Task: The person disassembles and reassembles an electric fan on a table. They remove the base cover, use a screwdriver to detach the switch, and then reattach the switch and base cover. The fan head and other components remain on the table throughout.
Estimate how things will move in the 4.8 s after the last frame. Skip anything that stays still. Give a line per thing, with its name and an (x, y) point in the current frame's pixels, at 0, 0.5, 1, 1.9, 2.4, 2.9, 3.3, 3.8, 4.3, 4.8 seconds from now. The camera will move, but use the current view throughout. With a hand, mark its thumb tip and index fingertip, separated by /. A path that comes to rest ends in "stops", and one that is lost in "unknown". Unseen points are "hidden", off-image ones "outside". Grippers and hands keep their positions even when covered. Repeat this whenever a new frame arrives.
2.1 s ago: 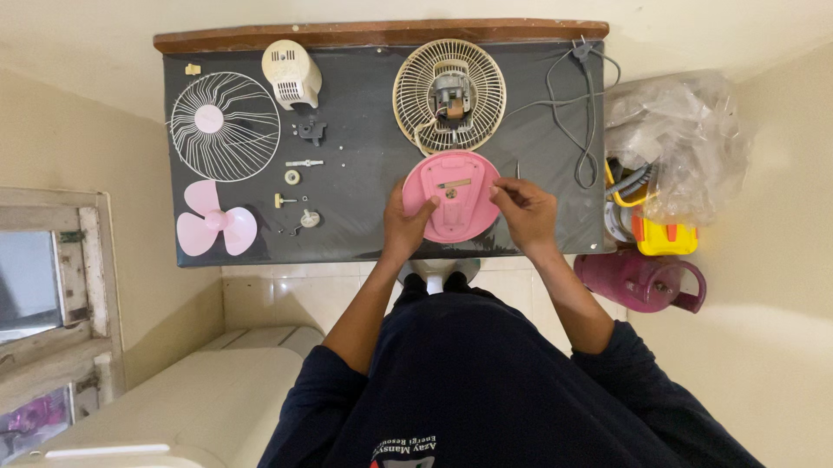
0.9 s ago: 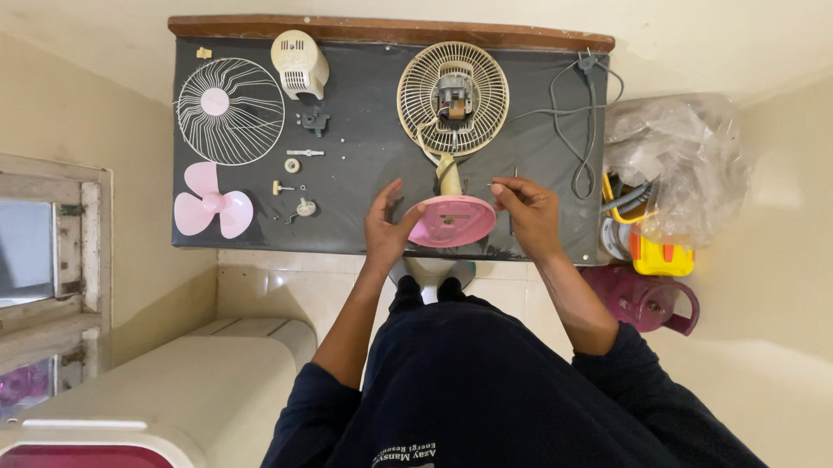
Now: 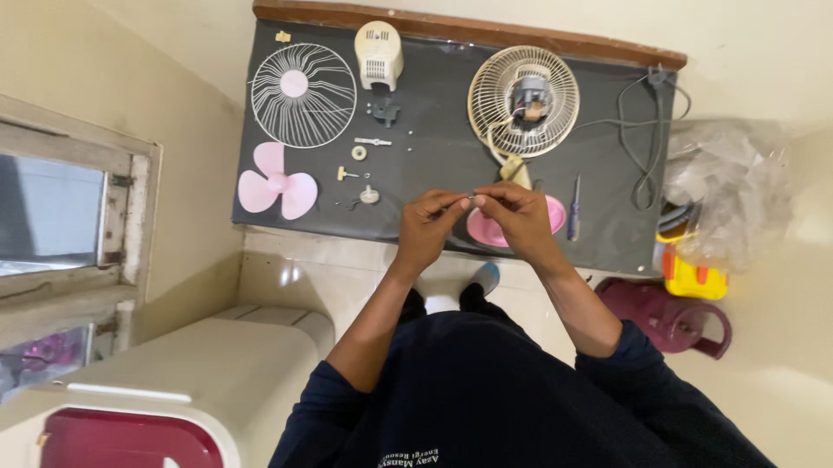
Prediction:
cream fan stand: (517, 175) (517, 175) (517, 175) (517, 175) (517, 175) (517, 175) (509, 181) (509, 177) (512, 181) (540, 191)
small metal fastener: (471, 198) (418, 184) (400, 161) (401, 138) (413, 140) stops
left hand: (466, 204)/(469, 194) (401, 186)/(406, 181) (392, 159)/(392, 152) (405, 138)/(401, 145) (400, 156)/(398, 146) (420, 177)/(417, 155) (471, 230)/(460, 187) (495, 224)/(476, 192) (500, 225)/(494, 211) (504, 226)/(498, 213)
right hand: (480, 201)/(474, 194) (422, 185)/(418, 180) (432, 161)/(429, 151) (426, 143)/(427, 137) (428, 143)/(429, 137) (487, 170)/(490, 161) (538, 219)/(556, 208) (539, 224)/(556, 205) (544, 223)/(561, 206) (549, 224)/(565, 210)

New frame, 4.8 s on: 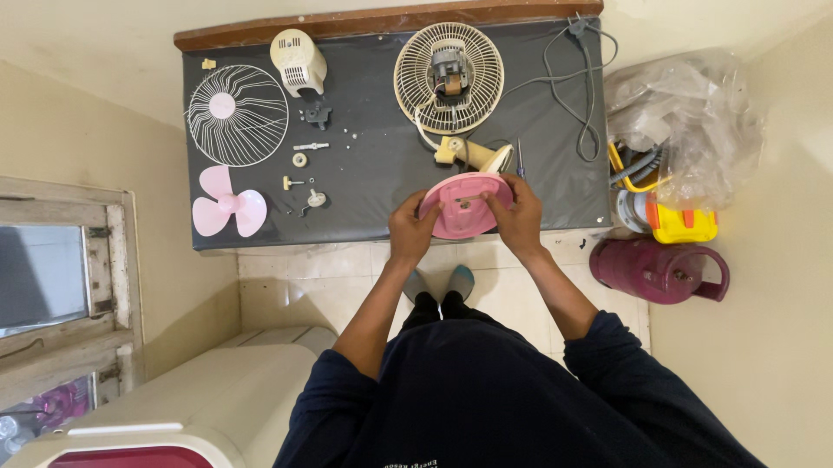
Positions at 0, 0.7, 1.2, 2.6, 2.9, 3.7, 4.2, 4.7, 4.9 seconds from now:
pink round base cover: (466, 205) (469, 212) (452, 217) (376, 197) (381, 187) (376, 197) stops
left hand: (440, 203)/(433, 192) (442, 206)/(435, 193) (420, 209)/(412, 198) (314, 193)/(315, 183) (321, 203)/(319, 184) (338, 228)/(318, 202) (343, 218)/(325, 196) (341, 223)/(328, 201) (339, 223)/(328, 202)
right hand: (485, 193)/(499, 177) (490, 194)/(499, 176) (488, 209)/(489, 192) (394, 194)/(408, 184) (414, 192)/(412, 180) (389, 215)/(401, 191) (387, 206)/(397, 186) (392, 202)/(400, 188) (405, 207)/(411, 193)

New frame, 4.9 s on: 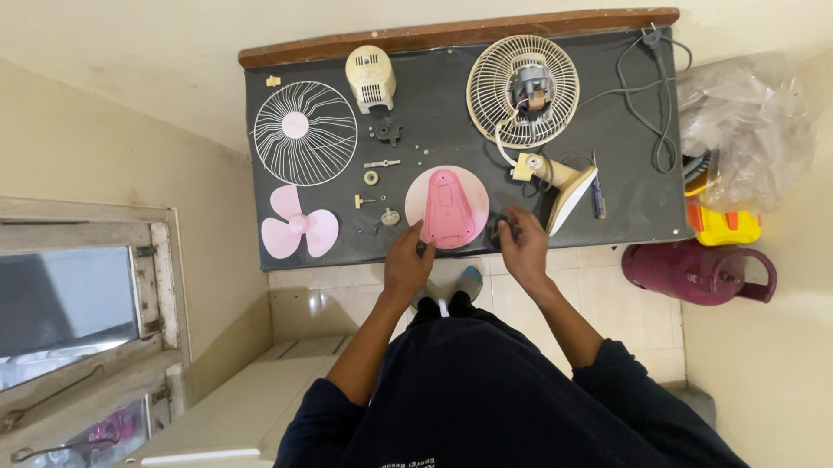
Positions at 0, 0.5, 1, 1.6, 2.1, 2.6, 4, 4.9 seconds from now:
cream fan stand: (565, 182) (565, 182) (565, 182) (585, 179) (589, 188) (575, 184) (565, 166) (563, 161)
blue-handled screwdriver: (597, 187) (597, 187) (597, 187) (597, 187) (597, 187) (597, 187) (604, 188) (637, 211)
left hand: (434, 242)/(420, 220) (476, 249)/(468, 223) (572, 227)/(559, 202) (600, 204)/(590, 181) (597, 209)/(587, 180) (568, 202)/(562, 174) (565, 181)/(545, 152) (561, 176)/(542, 147)
right hand: (502, 223)/(507, 209) (565, 232)/(569, 220) (616, 214)/(619, 200) (641, 201)/(643, 188) (619, 195)/(629, 172) (618, 190)/(626, 160) (618, 201)/(628, 198) (683, 225)/(679, 209)

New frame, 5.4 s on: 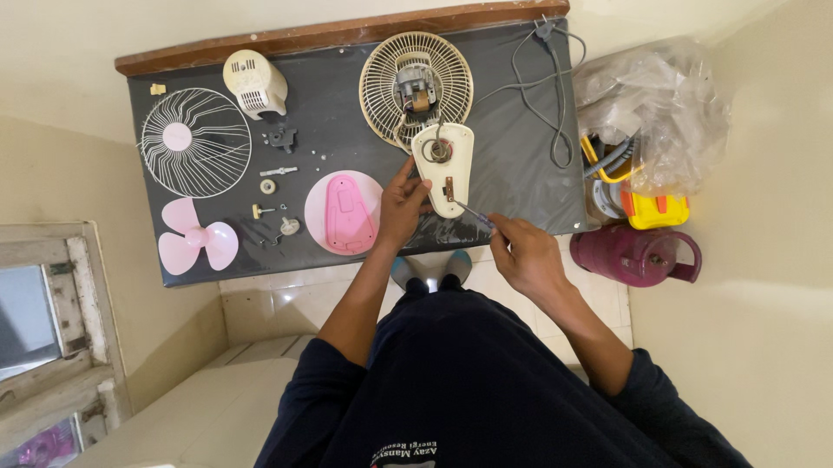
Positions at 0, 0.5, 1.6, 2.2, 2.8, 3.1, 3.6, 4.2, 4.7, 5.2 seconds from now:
blue-handled screwdriver: (482, 218) (476, 219) (468, 210) (467, 208) (461, 206) (462, 206) (458, 204) stops
right hand: (493, 233)/(490, 216) (488, 231)/(484, 218) (468, 209)/(485, 212) (469, 208)/(482, 210) (463, 211)/(466, 204) (463, 212)/(467, 204) (473, 208)/(466, 202) (464, 209)/(471, 200) (474, 210)/(470, 199) (473, 211)/(466, 202)

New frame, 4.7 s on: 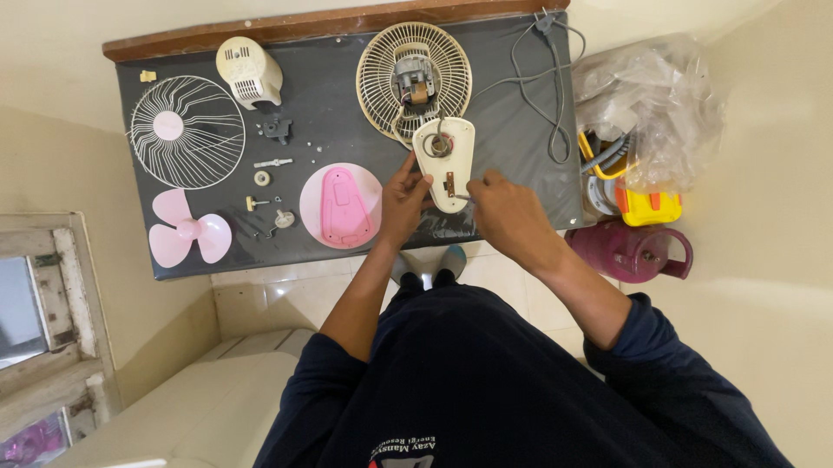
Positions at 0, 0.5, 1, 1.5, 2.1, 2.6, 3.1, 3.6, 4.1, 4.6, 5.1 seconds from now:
blue-handled screwdriver: (466, 198) (461, 196) (462, 194) (497, 191) (503, 178) stops
right hand: (478, 205)/(474, 194) (477, 205)/(470, 197) (487, 209)/(471, 198) (501, 198)/(501, 186) (498, 189)/(506, 182) (458, 195)/(464, 192) (451, 194)/(453, 191) (454, 195)/(457, 194) stops

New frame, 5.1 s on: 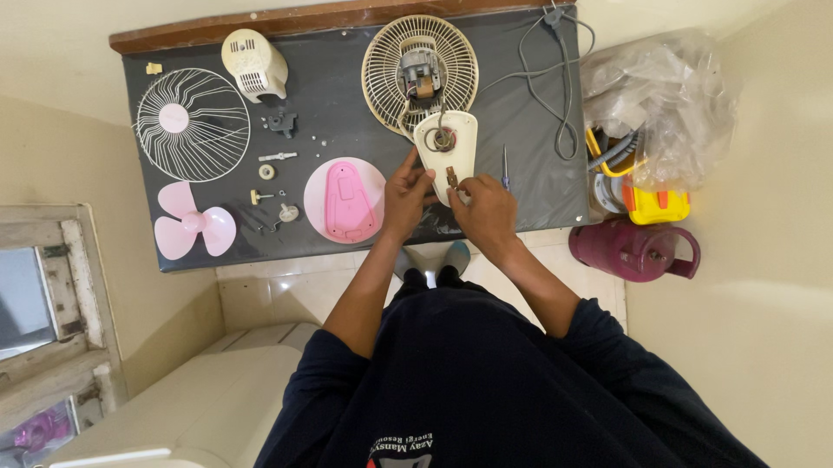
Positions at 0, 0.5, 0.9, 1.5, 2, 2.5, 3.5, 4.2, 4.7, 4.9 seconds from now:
cream fan stand: (446, 152) (445, 152) (446, 152) (445, 153) (445, 153) (444, 153) (449, 183) (455, 197) stops
left hand: (432, 172)/(418, 144) (432, 172)/(418, 144) (432, 172)/(418, 143) (431, 172)/(417, 144) (430, 173)/(417, 145) (430, 173)/(416, 144) (435, 205)/(422, 176) (441, 220)/(436, 194) stops
right hand: (451, 192)/(461, 190) (451, 190)/(461, 189) (452, 191)/(456, 185) (452, 193)/(453, 186) (452, 193)/(453, 187) (454, 192)/(455, 187) (477, 210)/(479, 206) (483, 219)/(483, 214) (484, 215)/(485, 212) (488, 213)/(489, 208)

